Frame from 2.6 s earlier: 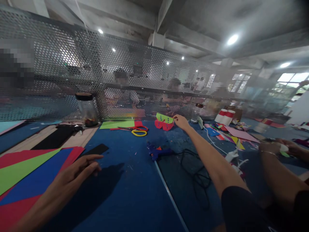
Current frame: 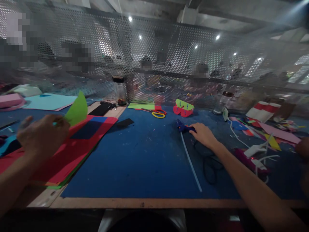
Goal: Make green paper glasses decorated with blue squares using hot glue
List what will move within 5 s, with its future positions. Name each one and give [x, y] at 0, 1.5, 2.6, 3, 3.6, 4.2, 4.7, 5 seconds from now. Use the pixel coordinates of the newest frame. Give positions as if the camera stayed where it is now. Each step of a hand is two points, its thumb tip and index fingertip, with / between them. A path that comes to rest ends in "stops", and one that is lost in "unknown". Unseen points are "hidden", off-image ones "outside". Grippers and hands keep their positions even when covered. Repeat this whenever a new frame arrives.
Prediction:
green paper triangle: [76, 111] [113, 117] [116, 117] [116, 116] [138, 130] [145, 131] [141, 137] [142, 140]
left hand: [67, 122]/[64, 119] [108, 113]/[109, 115] [108, 114]/[110, 115] [108, 113]/[110, 115] [125, 129]/[130, 131] [131, 137]/[134, 138] [137, 146]/[138, 149] [138, 152]/[138, 154]
right hand: [190, 130]/[189, 127] [140, 144]/[139, 146] [143, 142]/[143, 143] [153, 115]/[155, 116] [162, 132]/[162, 124] [160, 137]/[159, 138] [158, 152]/[158, 149] [161, 153]/[161, 153]

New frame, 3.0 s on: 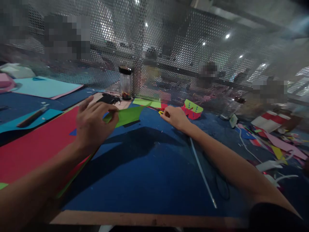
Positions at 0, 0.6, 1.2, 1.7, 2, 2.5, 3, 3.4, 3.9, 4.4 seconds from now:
green paper triangle: [127, 117] [150, 135] [155, 137] [150, 143] [151, 146] [154, 150] [156, 153] stops
left hand: [116, 111]/[117, 113] [133, 131]/[139, 134] [140, 140]/[143, 142] [145, 150]/[145, 153] [146, 157]/[146, 159] [147, 161]/[147, 165] [148, 162]/[145, 166] [143, 164]/[140, 167] [137, 161]/[135, 166] [138, 160]/[135, 165]
right hand: [162, 116]/[163, 117] [175, 139]/[175, 129] [172, 143]/[170, 144] [167, 158]/[167, 154] [169, 159]/[169, 158] [169, 167]/[170, 166] [167, 173]/[169, 172] [168, 171]/[170, 172] [170, 170]/[173, 172] [165, 171]/[167, 172]

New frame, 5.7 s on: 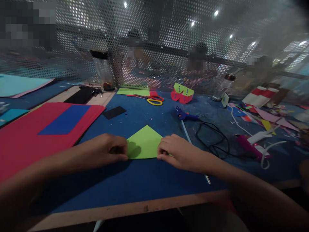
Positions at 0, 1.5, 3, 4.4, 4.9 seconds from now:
left hand: [125, 156]/[120, 159] [136, 155]/[132, 159] [139, 153]/[133, 159] [144, 153]/[140, 158] [144, 153]/[139, 157]

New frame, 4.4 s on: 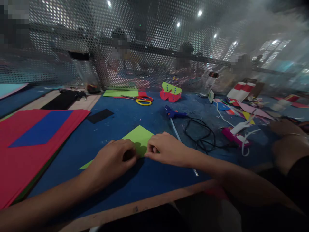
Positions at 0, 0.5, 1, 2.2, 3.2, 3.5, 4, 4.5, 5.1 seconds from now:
right hand: [145, 155]/[152, 155] [149, 152]/[153, 154] [152, 152]/[156, 154] [157, 151]/[163, 154] [159, 151]/[165, 152] [157, 149]/[165, 152] [160, 151]/[166, 153] [162, 151]/[168, 150] [165, 151]/[169, 152]

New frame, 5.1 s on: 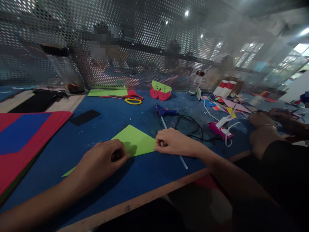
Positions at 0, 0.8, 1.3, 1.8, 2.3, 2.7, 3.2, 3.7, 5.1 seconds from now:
green paper triangle: [132, 140] [132, 141] [132, 141] [132, 141] [129, 140] [128, 142] [127, 144] stops
left hand: [127, 154]/[120, 159] [127, 154]/[121, 159] [127, 154]/[120, 158] [128, 154]/[121, 159] [124, 155]/[122, 160] [119, 156]/[114, 162] [108, 160]/[103, 165] [98, 162]/[94, 166] [83, 164]/[80, 168]
right hand: [156, 149]/[161, 149] [162, 145]/[167, 146] [166, 145]/[167, 146] [163, 139]/[159, 140] [136, 154]/[141, 153] [138, 153]/[141, 154] stops

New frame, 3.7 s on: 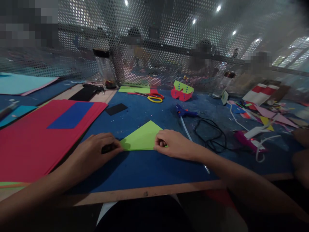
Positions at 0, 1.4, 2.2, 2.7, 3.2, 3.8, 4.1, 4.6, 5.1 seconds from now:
green paper triangle: [146, 137] [145, 138] [145, 138] [146, 137] [145, 136] [143, 132] stops
left hand: [123, 147]/[119, 150] [112, 146]/[109, 150] [121, 149]/[119, 151] [131, 147]/[125, 151] [132, 147]/[126, 151] [132, 145]/[126, 150] [132, 146]/[127, 150] [132, 147]/[127, 150] [136, 147]/[126, 150]
right hand: [157, 147]/[160, 149] [156, 147]/[160, 149] [157, 147]/[160, 149] [156, 147]/[160, 148] [148, 149]/[153, 149] [141, 148]/[146, 149] [141, 147]/[146, 149] [145, 147]/[148, 149] [145, 147]/[150, 149]

